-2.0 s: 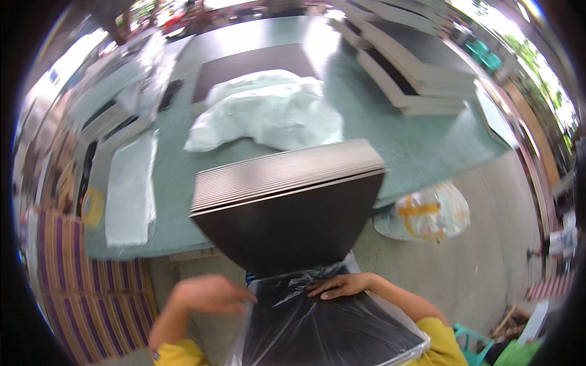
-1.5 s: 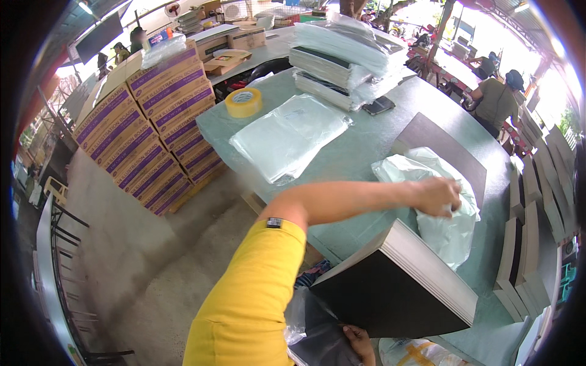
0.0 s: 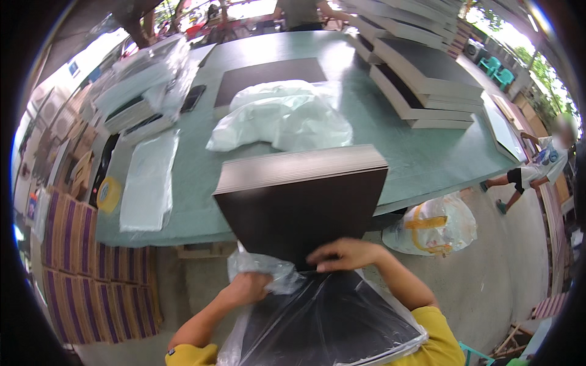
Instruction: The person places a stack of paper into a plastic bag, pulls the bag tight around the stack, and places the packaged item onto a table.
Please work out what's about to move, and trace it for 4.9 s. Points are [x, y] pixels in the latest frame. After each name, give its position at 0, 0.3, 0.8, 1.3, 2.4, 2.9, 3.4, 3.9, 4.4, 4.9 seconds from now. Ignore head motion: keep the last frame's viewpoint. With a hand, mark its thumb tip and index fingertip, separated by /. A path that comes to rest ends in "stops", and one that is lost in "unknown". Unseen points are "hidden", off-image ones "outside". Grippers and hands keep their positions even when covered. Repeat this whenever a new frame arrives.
thick album of black and white pages: [304, 238] [302, 197] stops
clear plastic bag: [267, 273] [293, 249] [284, 234] [276, 236] [318, 247] [271, 249] [319, 240] [325, 267] [333, 220] [267, 227]
left hand: [271, 289]/[271, 277] [265, 241]/[266, 244] [236, 227]/[247, 227] [321, 255]/[313, 223] [322, 249]/[311, 243] [278, 249]/[261, 227] [279, 219]/[293, 231] [247, 318]/[269, 307] [250, 273]/[255, 254] [182, 224]/[175, 228]
right hand: [318, 271]/[308, 259] [346, 217]/[337, 217] [330, 232]/[325, 230] [315, 233]/[318, 239] [327, 219]/[327, 225] [325, 240]/[330, 238] [321, 303]/[313, 289] [376, 277]/[375, 261] [387, 243]/[388, 235] [378, 212]/[363, 196]

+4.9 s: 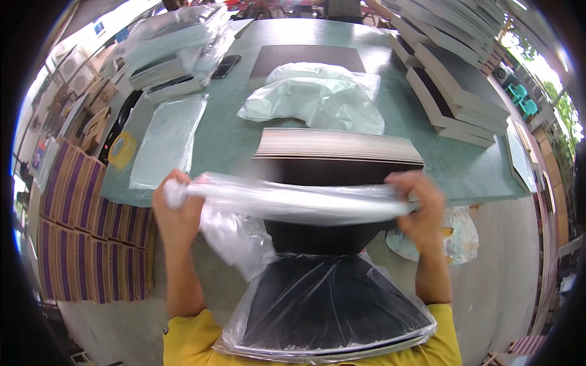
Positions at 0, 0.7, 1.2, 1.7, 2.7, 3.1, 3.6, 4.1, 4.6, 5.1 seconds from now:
thick album of black and white pages: [325, 233] [339, 200] [325, 219] [308, 222] [338, 176] stops
clear plastic bag: [298, 201] [328, 240] [324, 270] [303, 296] [331, 289] stops
clear plastic bag: hidden hidden hidden hidden [325, 220] [315, 219] [297, 240] [305, 226] [288, 224] [291, 196]
left hand: [198, 190]/[190, 193] [231, 237]/[230, 228] [250, 244]/[261, 246] [270, 257]/[267, 236] [343, 228]/[343, 204] [297, 196]/[291, 172] [278, 209]/[263, 191] [276, 220]/[256, 201] [241, 197]/[228, 186] [317, 262]/[314, 221]
right hand: [404, 203]/[394, 184] [434, 228]/[435, 214] [384, 261]/[376, 254] [356, 253]/[355, 247] [317, 246]/[315, 241] [349, 271]/[342, 241] [327, 275]/[314, 240] [324, 261]/[307, 230] [331, 246]/[329, 242] [339, 232]/[333, 230]

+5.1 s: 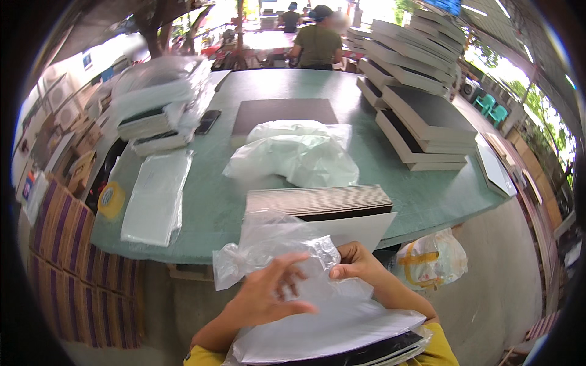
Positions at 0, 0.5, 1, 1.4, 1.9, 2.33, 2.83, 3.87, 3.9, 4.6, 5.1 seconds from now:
thick album of black and white pages: [330, 224] [330, 224] [330, 224] [330, 224] [330, 224] [330, 224] [330, 224] [330, 224] [330, 224] [316, 230] [317, 254]
clear plastic bag: [284, 249] [302, 266] [303, 261] [309, 249] [291, 256] [348, 265] [351, 292] [300, 267] [288, 268] [327, 262] [327, 315]
clear plastic bag: hidden hidden hidden hidden hidden hidden hidden hidden hidden [226, 228] [233, 259]
left hand: [313, 302]/[306, 269] [193, 258]/[191, 248] [150, 229]/[155, 241] [332, 273]/[325, 268] [301, 269]/[293, 258] [327, 272]/[335, 263] [284, 340]/[290, 333] [235, 288]/[226, 291] [224, 270]/[215, 276] [241, 266]/[251, 247] [254, 301]/[261, 297]
right hand: [329, 275]/[323, 274] [386, 251]/[375, 253] [365, 259]/[358, 263] [348, 264]/[346, 264] [343, 279]/[347, 273] [377, 273]/[362, 274] [387, 290]/[392, 285] [399, 237]/[398, 222] [377, 255]/[373, 242] [415, 242]/[413, 227] [362, 290]/[357, 287]

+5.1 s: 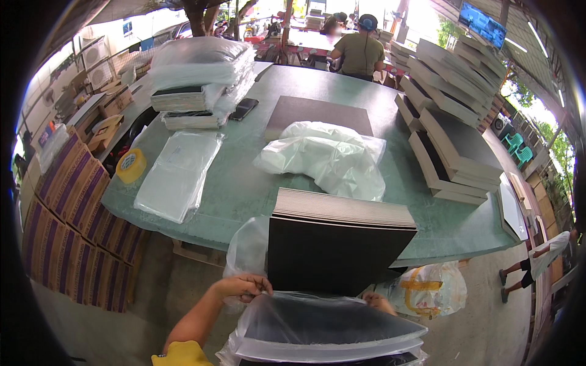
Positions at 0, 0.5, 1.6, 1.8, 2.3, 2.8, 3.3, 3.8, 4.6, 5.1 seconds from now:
thick album of black and white pages: [330, 261] [334, 262] [354, 248] stops
clear plastic bag: [325, 322] [329, 334] [344, 345] stops
clear plastic bag: [247, 249] [238, 303] [334, 272] [331, 276] [342, 286] [347, 301] [337, 289] [347, 289] [335, 287] [369, 292]
left hand: [259, 294]/[266, 292] [263, 284]/[260, 282] [322, 258]/[318, 251] [322, 252]/[316, 249] [325, 278]/[324, 269] [321, 306]/[332, 273] [305, 265]/[301, 241] [321, 286]/[313, 287] [334, 249]/[338, 261] [309, 349]/[307, 335]
right hand: [364, 305]/[360, 301] [381, 287]/[380, 282] [349, 300]/[346, 284] [358, 297]/[348, 275] [367, 290]/[356, 278] [419, 248]/[404, 233] [373, 291]/[366, 290] [369, 263]/[357, 274] [339, 317]/[341, 319] [392, 296]/[396, 288]

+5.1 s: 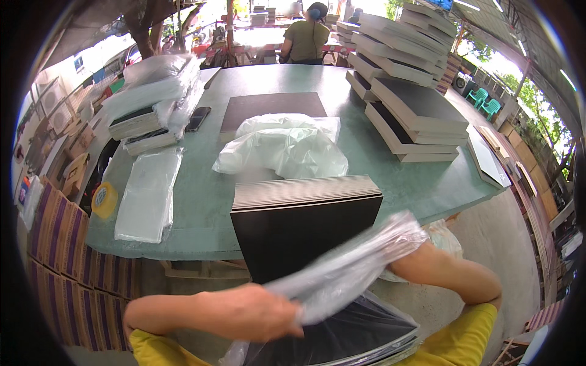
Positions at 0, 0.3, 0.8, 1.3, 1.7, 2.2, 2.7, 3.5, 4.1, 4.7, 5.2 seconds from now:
thick album of black and white pages: [304, 240] [304, 240] [304, 240] [306, 224] [307, 240] [309, 256] [300, 257] [289, 251] [299, 227] [288, 212] [281, 221]
clear plastic bag: [343, 270] [337, 248] [313, 259] [313, 244] [319, 277] [320, 306] [313, 335] [292, 316] [293, 291] [279, 287] [282, 294]
clear plastic bag: hidden hidden hidden hidden hidden hidden hidden hidden [278, 153] [285, 153] [292, 148]
left hand: [293, 340]/[290, 325] [261, 297]/[264, 287] [225, 279]/[216, 278] [216, 250]/[237, 224] [224, 278]/[238, 264] [258, 295]/[265, 292] [289, 339]/[304, 337] [223, 242]/[228, 240] [303, 168]/[305, 150] [306, 147]/[310, 136] [292, 134]/[296, 125]
right hand: [372, 269]/[375, 260] [392, 245]/[393, 242] [397, 231]/[404, 212] [400, 236]/[389, 216] [406, 258]/[407, 251] [346, 283]/[347, 280] [331, 331]/[313, 330] [356, 310]/[335, 311] [355, 316]/[320, 314] [343, 307]/[316, 299] [346, 320]/[313, 309]

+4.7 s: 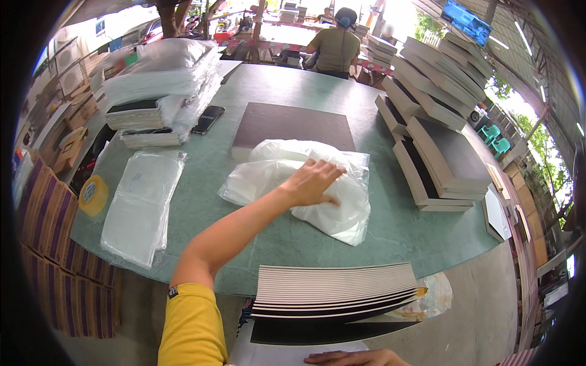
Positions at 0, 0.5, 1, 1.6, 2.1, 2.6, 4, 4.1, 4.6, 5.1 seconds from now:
thick album of black and white pages: [325, 316] [319, 329] [305, 320] [326, 356] [326, 356] [326, 356] [325, 318] [315, 307] stops
clear plastic bag: [288, 355] [291, 361] outside outside outside outside outside outside stops
clear plastic bag: [307, 190] [317, 189] [211, 276] [305, 339] [314, 343] [307, 344] [233, 343] [227, 335] [226, 319] [224, 311]
left hand: [331, 187]/[338, 175] [319, 171]/[326, 162] [219, 322]/[212, 309] [263, 332]/[273, 325] [285, 323]/[284, 321] [267, 319]/[260, 315] [216, 344]/[210, 345] [210, 327]/[200, 333] [210, 303]/[202, 311] [216, 300]/[209, 304]
right hand: outside outside outside/[303, 356] [386, 296]/[361, 283] [338, 357]/[331, 343] [351, 328]/[351, 327] outside [452, 343]/[434, 309] [477, 267]/[487, 266] [503, 269]/[497, 260]

